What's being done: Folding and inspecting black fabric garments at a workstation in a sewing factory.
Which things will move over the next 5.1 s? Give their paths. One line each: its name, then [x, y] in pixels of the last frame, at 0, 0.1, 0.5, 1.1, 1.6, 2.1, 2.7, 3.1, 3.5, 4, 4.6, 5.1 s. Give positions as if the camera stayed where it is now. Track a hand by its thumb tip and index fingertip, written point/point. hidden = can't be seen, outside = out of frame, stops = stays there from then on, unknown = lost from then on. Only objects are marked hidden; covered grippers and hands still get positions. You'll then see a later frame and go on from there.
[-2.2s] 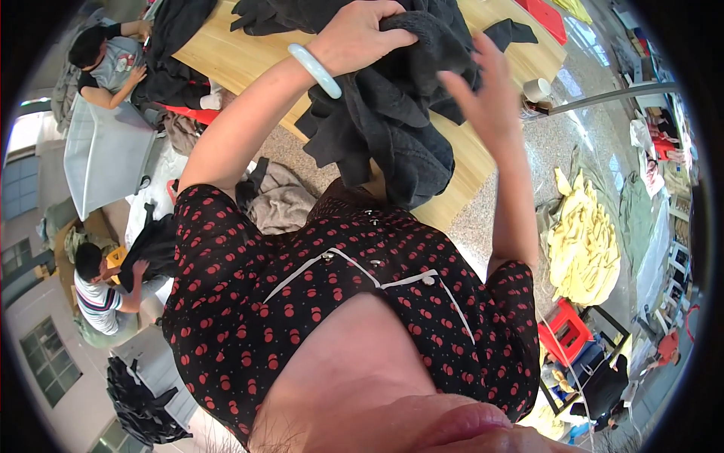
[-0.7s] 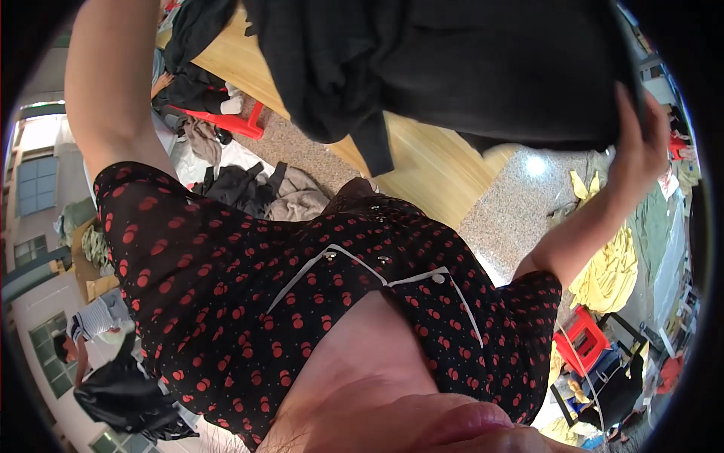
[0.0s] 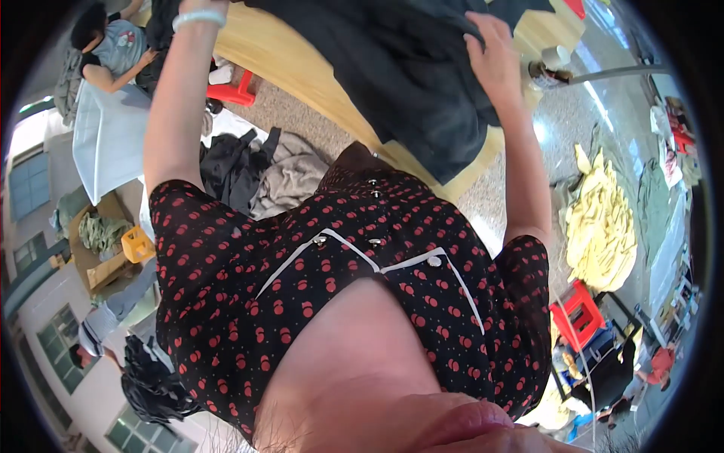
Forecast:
black buttoned jacket: [402, 74] [364, 74] [379, 80] [402, 88] [409, 79] [387, 68] [400, 57] [387, 75] [382, 81] [378, 84] [385, 80] [388, 57]
left hand: outside [196, 33]/[190, 33] [257, 28]/[241, 27] [485, 69]/[479, 58] [498, 36]/[493, 32] outside outside [450, 61]/[443, 52] [430, 57]/[425, 43] [440, 56]/[427, 45] [445, 47]/[432, 38] [479, 57]/[479, 59]
right hand: [470, 32]/[466, 18] [448, 49]/[445, 37] [434, 177]/[437, 161] [444, 166]/[447, 156] [493, 146]/[489, 151] [456, 139]/[442, 130] [494, 99]/[485, 86] [482, 126]/[487, 98] [474, 115]/[473, 105] [470, 153]/[464, 140] [487, 140]/[485, 137] [490, 73]/[490, 63]

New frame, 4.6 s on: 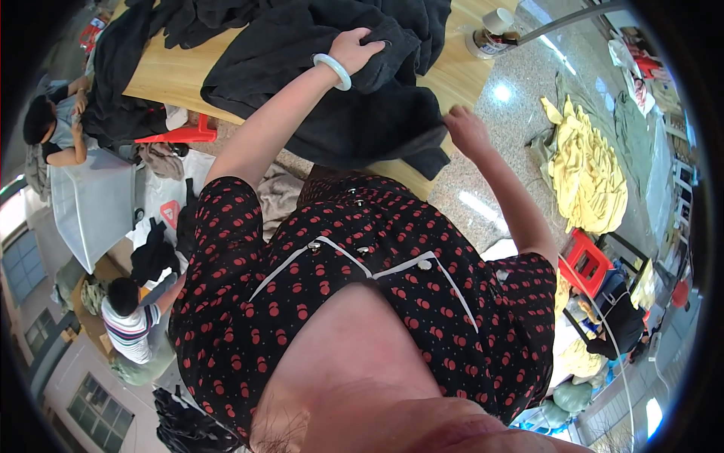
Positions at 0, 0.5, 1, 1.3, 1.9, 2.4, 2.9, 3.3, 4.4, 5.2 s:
black buttoned jacket: [334, 91] [329, 69] [326, 67] [325, 67] [324, 66] [321, 72] [345, 83] [346, 84] [343, 95] [341, 90]
left hand: [386, 43]/[372, 36] [422, 45]/[423, 46] [420, 63]/[407, 56] [418, 59]/[409, 54] [415, 67]/[410, 63] [414, 69]/[411, 58] [339, 104]/[337, 92] [322, 80]/[324, 59] [352, 89]/[349, 85] [390, 108]/[389, 99]
right hand: [450, 126]/[448, 123] [435, 60]/[432, 49] [434, 60]/[433, 47] [434, 62]/[434, 52] [441, 72]/[438, 63] [451, 64]/[439, 60] [503, 75]/[486, 62] [519, 85]/[502, 69] [400, 106]/[403, 94] [399, 117]/[396, 112]

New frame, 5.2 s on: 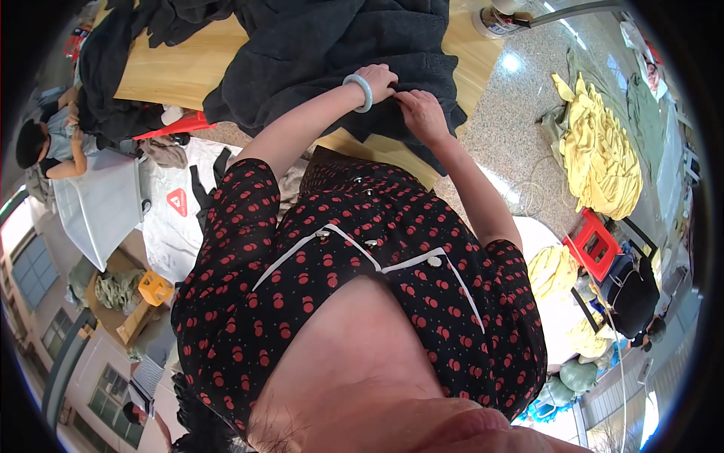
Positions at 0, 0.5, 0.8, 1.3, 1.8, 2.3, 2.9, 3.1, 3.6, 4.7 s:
black buttoned jacket: [339, 77] [340, 78] [338, 75] [335, 74] [335, 73] [339, 80] [332, 64] [331, 60] [327, 60] [329, 74]
left hand: [393, 93]/[391, 83] [396, 80]/[393, 79] [396, 88]/[389, 83] [390, 88]/[387, 83] [402, 87]/[402, 81] [344, 78]/[340, 79] [356, 97]/[355, 91] [358, 99]/[355, 95] [356, 81]/[353, 84] [353, 85]/[353, 80]
right hand: [403, 104]/[399, 99] [405, 93]/[403, 84] [405, 94]/[405, 85] [405, 93]/[405, 88] [417, 89]/[413, 78] [392, 85]/[391, 73] [371, 99]/[369, 99] [370, 100]/[367, 97] [368, 93]/[368, 88] [373, 86]/[369, 80]

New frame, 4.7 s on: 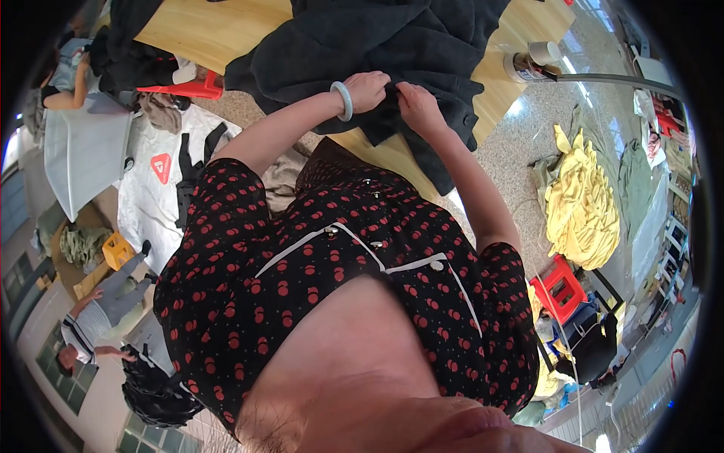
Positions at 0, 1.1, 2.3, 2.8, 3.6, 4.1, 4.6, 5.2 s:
black buttoned jacket: [362, 74] [365, 74] [358, 76] [358, 74] [354, 81] [346, 77] [244, 182] [152, 215]
left hand: [382, 90]/[383, 85] [351, 85]/[351, 78] [365, 74]/[361, 75] [363, 89]/[356, 82] [359, 96]/[361, 92] [327, 94]/[336, 60] [292, 105]/[288, 84] [127, 253]/[122, 262]
right hand: [401, 96]/[399, 90] [383, 81]/[382, 69] [374, 86]/[374, 79] [375, 87]/[375, 82] [378, 94]/[375, 88] [398, 103]/[400, 80] [444, 75]/[446, 65] [406, 67]/[408, 58]

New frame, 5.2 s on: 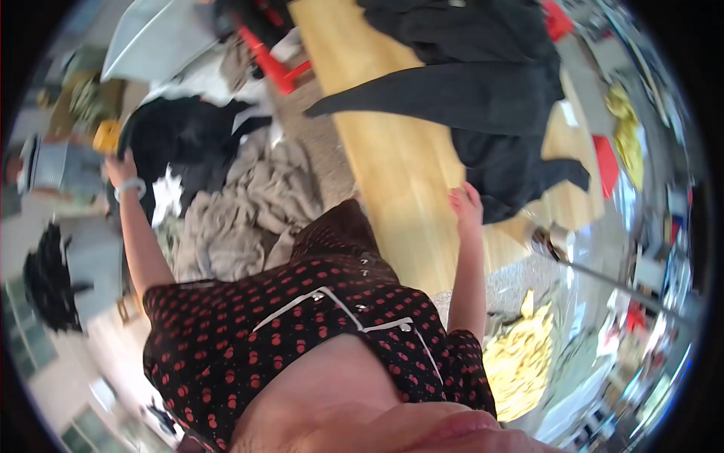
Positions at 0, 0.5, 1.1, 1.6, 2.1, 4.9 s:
black buttoned jacket: [181, 138] [231, 87] stops
black buttoned jacket: [481, 85] [481, 85] [491, 52] [464, 79] [455, 137] [428, 166]
left hand: [131, 147]/[120, 149] [423, 47]/[426, 31] [475, 85]/[469, 80] [476, 134]/[472, 126] [465, 173]/[477, 183] [343, 34]/[342, 19]
right hand: [461, 192]/[466, 184] [462, 175]/[466, 169] [525, 91]/[510, 88] [516, 76]/[515, 67] [506, 225]/[509, 188] [492, 245]/[497, 236]

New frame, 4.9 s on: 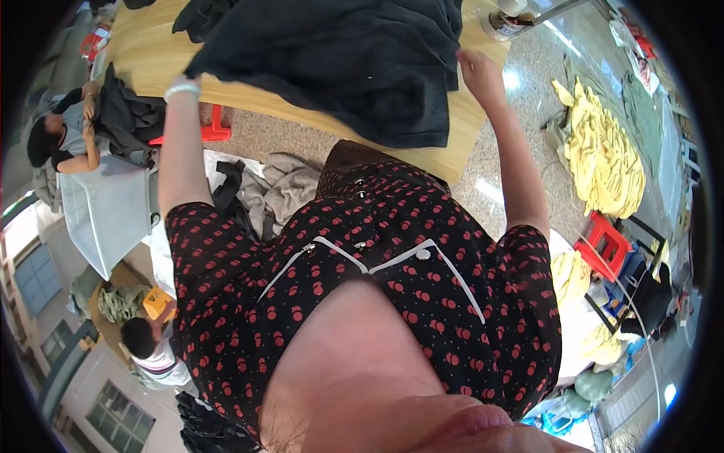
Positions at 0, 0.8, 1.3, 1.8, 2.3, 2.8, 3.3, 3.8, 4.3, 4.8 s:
black buttoned jacket: [351, 68] [347, 69] [365, 48] [351, 44] [353, 51] [348, 55] [353, 55] [361, 60] [378, 68] [394, 65]
left hand: [193, 72]/[181, 66] [424, 60]/[423, 51] [441, 61]/[430, 57] [434, 64]/[430, 66] [432, 79]/[421, 72] [428, 79]/[425, 72] [434, 82]/[434, 77] [390, 88]/[386, 79] [357, 78]/[365, 55] [377, 85]/[376, 81]
right hand: [460, 64]/[455, 54] [427, 147]/[428, 144] [456, 112]/[451, 102] [452, 79]/[448, 69] [446, 78]/[444, 66] [449, 81]/[447, 77] [453, 84]/[449, 78] [472, 81]/[461, 76] [512, 75]/[499, 58] [544, 57]/[532, 40]

